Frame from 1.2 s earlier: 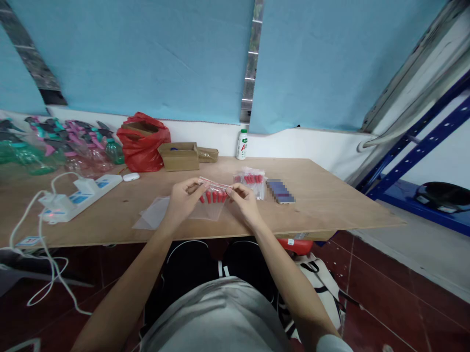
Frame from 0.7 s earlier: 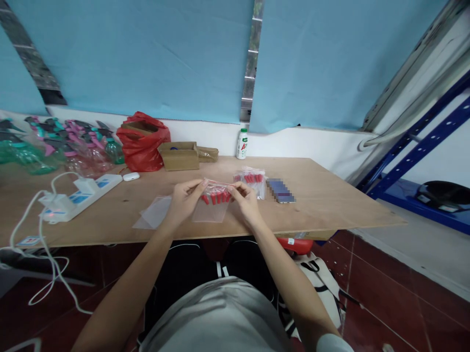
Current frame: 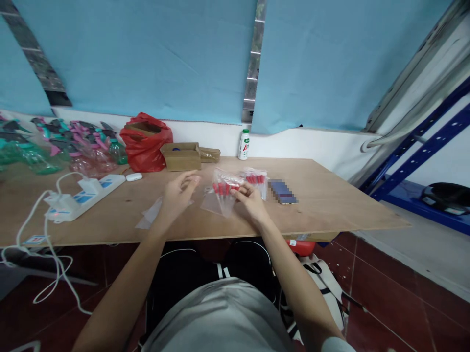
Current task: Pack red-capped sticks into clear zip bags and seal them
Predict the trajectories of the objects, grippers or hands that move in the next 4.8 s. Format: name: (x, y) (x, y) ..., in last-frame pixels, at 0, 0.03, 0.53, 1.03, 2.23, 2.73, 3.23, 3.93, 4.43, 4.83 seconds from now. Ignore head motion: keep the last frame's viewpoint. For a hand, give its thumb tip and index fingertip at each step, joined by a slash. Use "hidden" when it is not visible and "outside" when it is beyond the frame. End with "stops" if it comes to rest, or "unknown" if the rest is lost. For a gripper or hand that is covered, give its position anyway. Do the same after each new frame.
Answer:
clear zip bag filled with red-capped sticks: (221, 194) (225, 192) (254, 186) (253, 187) (248, 187) (243, 185) (249, 183) stops
clear zip bag: (152, 214) (152, 214) (169, 210) (171, 210) (186, 201) (186, 200) (189, 200) (204, 199) (213, 190) (211, 186)
left hand: (198, 177)/(198, 173) (194, 177)/(194, 172) (170, 192)/(163, 195) (179, 197)/(172, 197) (186, 187)/(182, 183) (187, 186)/(183, 183) (188, 185)/(185, 181) (208, 188)/(210, 180) (223, 197)/(218, 203) (218, 195)/(218, 200)
right hand: (230, 190)/(236, 190) (234, 189)/(239, 188) (257, 174)/(263, 176) (258, 180)/(264, 173) (252, 178)/(255, 172) (241, 181)/(244, 174) (235, 184)/(238, 184) (216, 191)/(213, 192) (221, 199)/(222, 201) (222, 196)/(223, 198)

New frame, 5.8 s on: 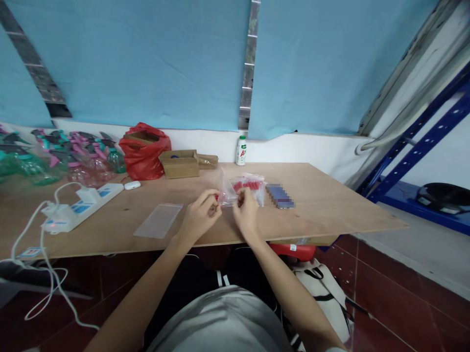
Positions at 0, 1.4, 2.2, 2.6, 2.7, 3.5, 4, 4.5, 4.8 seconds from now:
clear zip bag: (225, 189) (204, 200) (208, 202) (198, 198) (191, 196) (180, 202) (181, 203) (184, 200) (185, 201)
red-capped stick: hidden hidden hidden hidden hidden (216, 201) (212, 211) (212, 201) (198, 200)
left hand: (216, 205)/(218, 209) (196, 188)/(207, 182) (202, 190)/(214, 190) (203, 192)/(207, 188) (194, 189)/(197, 187) (175, 190)/(181, 188) (177, 191)/(183, 190) (186, 190)/(190, 189) (186, 191)/(192, 189)
right hand: (237, 201)/(235, 196) (217, 207)/(223, 198) (221, 205)/(217, 209) (216, 205)/(217, 200) (221, 204)/(220, 196) (224, 210)/(216, 202) (228, 198)/(226, 197) (210, 203)/(212, 202) (197, 203)/(200, 202)

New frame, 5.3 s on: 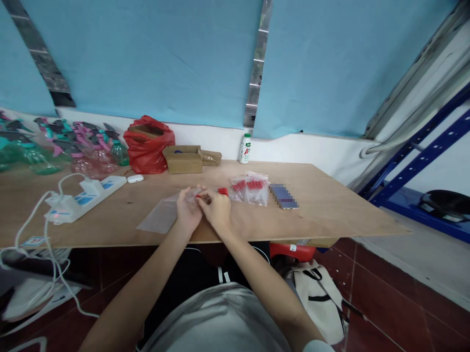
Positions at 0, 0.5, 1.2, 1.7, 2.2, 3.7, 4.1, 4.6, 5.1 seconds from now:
red-capped stick: hidden hidden hidden (224, 197) (216, 193) (206, 199) (208, 199) (205, 201) (204, 203)
left hand: (191, 188)/(197, 186) (193, 187)/(202, 185) (193, 187)/(193, 187) (188, 187)/(188, 188) (180, 188)/(181, 189) (202, 190)/(209, 183) (205, 192)/(211, 184) (204, 192)/(204, 188) (199, 192)/(195, 192)
right hand: (199, 199)/(198, 196) (200, 200)/(197, 200) (224, 204)/(221, 199) (225, 198)/(221, 196) (225, 194)/(222, 194) (210, 200)/(206, 199) (211, 200)/(207, 199) (209, 204)/(205, 203) (229, 198)/(226, 192)

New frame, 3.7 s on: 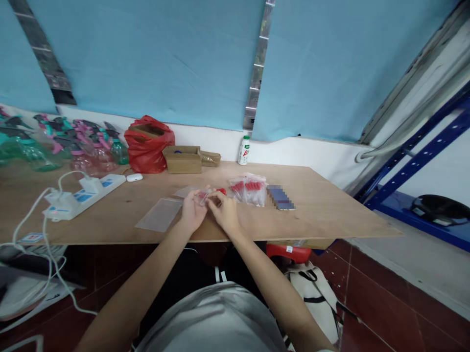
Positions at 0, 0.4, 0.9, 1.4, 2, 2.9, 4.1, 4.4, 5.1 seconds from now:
red-capped stick: hidden hidden hidden hidden (222, 197) (213, 196) (207, 200) stops
left hand: (201, 191)/(208, 183) (205, 192)/(211, 184) (203, 192)/(203, 188) (198, 192)/(195, 192) (192, 189)/(192, 189) (185, 189)/(185, 187) (203, 191)/(204, 188) (206, 193)/(205, 188) (209, 195)/(212, 188)
right hand: (209, 201)/(205, 199) (209, 200)/(206, 199) (207, 204)/(203, 203) (228, 198)/(225, 193) (226, 201)/(222, 199) (215, 199)/(213, 198) (209, 205)/(206, 199) (209, 204)/(208, 200) (212, 202)/(212, 202)

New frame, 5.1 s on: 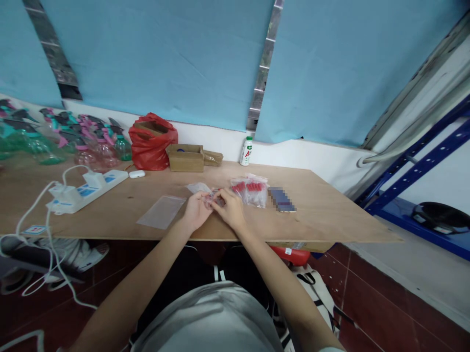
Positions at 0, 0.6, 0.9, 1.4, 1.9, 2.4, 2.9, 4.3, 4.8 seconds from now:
clear zip bag: (201, 191) (200, 189) (193, 192) (189, 192) (183, 193) (188, 192) (196, 188) (203, 189) (204, 192)
red-capped stick: hidden hidden hidden (222, 197) (219, 192) (207, 197) stops
left hand: (210, 194)/(213, 187) (207, 192)/(213, 184) (200, 191)/(200, 184) (193, 189)/(194, 181) (184, 189)/(185, 182) (197, 189)/(196, 183) (208, 194)/(209, 180) (206, 191)/(212, 185) (206, 187)/(214, 184)
right hand: (213, 201)/(213, 201) (211, 201)/(214, 196) (226, 199)/(222, 193) (225, 202)/(221, 199) (229, 192)/(227, 191) (210, 202)/(211, 200) (210, 202)/(212, 199) (213, 203)/(210, 203) (210, 206)/(211, 207)

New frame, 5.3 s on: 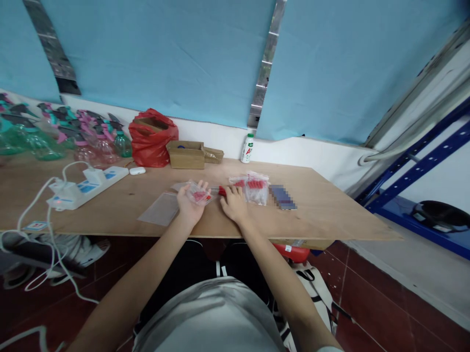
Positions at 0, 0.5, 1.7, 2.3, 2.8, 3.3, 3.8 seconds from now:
clear zip bag: (193, 192) (193, 191) (188, 191) (200, 187) (201, 189) (201, 191) (205, 190)
red-capped stick: hidden (221, 193) (207, 199) (209, 198) stops
left hand: (190, 185)/(193, 180) (190, 185)/(192, 181) (186, 185)/(189, 178) (209, 191)/(215, 180) (209, 190)/(216, 183) (207, 189)/(215, 183) (212, 190)/(211, 189)
right hand: (223, 198)/(221, 188) (226, 194)/(224, 191) (211, 203)/(210, 201) (210, 201)/(211, 200) (209, 202)/(210, 203) (209, 201)/(210, 206) (209, 202)/(209, 200)

